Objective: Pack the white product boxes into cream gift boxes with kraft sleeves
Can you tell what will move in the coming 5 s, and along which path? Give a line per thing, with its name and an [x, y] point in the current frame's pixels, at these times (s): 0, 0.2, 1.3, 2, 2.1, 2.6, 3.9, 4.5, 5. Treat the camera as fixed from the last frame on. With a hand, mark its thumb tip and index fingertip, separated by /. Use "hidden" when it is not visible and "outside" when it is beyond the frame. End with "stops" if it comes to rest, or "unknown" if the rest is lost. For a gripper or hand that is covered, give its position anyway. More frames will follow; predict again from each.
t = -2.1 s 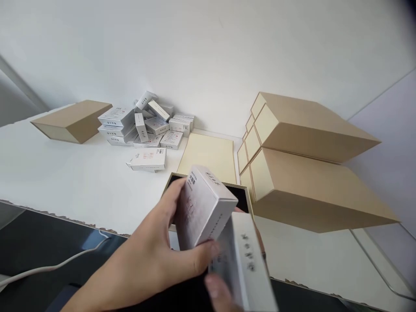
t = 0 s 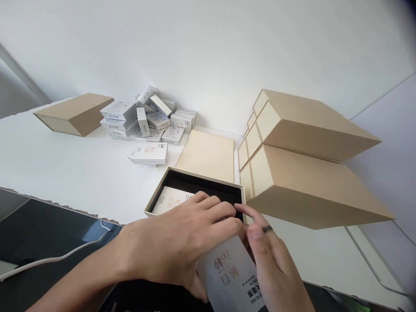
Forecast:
white product box: [231, 276] [193, 204] [185, 208] [169, 199] stops
white product box: [148, 152] [148, 152] [148, 152] [148, 152] [151, 151] [212, 204] [220, 216] stops
white product box: [150, 162] [150, 162] [150, 162] [150, 162] [150, 162] [150, 162] [153, 161] [144, 154] [220, 208]
left hand: [213, 287]/[235, 235] [182, 226]/[183, 191] [189, 235]/[196, 206] [159, 165]/[150, 143] [153, 165]/[149, 144] [203, 222]/[207, 195] [137, 168]/[144, 152] [152, 165]/[131, 162] [223, 229]/[221, 209]
right hand: [249, 224]/[234, 208] [286, 225]/[253, 215] [218, 232]/[219, 224] [218, 233]/[218, 226] [218, 233]/[218, 226] [298, 276]/[269, 241] [239, 235]/[236, 227] [237, 238]/[235, 230] [312, 278]/[266, 255]

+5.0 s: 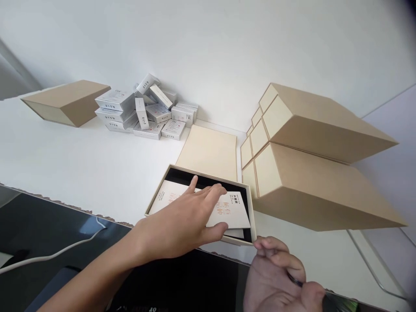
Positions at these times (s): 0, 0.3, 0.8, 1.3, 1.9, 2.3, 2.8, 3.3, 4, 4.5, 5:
white product box: [226, 211] [227, 212] [231, 220] [231, 221] [232, 220] [229, 219] stops
left hand: [226, 232]/[225, 210] [220, 250]/[220, 205] [218, 245]/[225, 211] [222, 246]/[231, 210] [235, 247]/[228, 204] [221, 251]/[215, 202] [233, 256]/[220, 197] [201, 149]/[185, 149] [199, 134]/[195, 133] [202, 135]/[198, 134] [196, 123]/[193, 124]
right hand: [324, 290]/[273, 262] [318, 284]/[271, 260] [314, 282]/[269, 261] [299, 276]/[259, 260] [295, 273]/[258, 262] [293, 275]/[256, 262] [291, 275]/[257, 262] [234, 245]/[236, 238] [238, 249]/[235, 241] stops

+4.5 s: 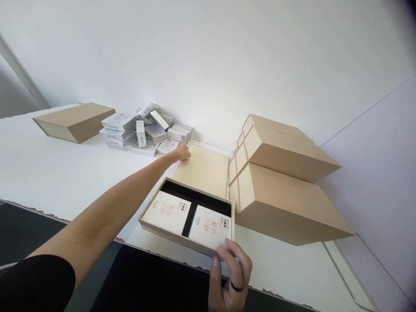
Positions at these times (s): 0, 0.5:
left hand: [194, 153]/[191, 151] [188, 143]/[186, 143]

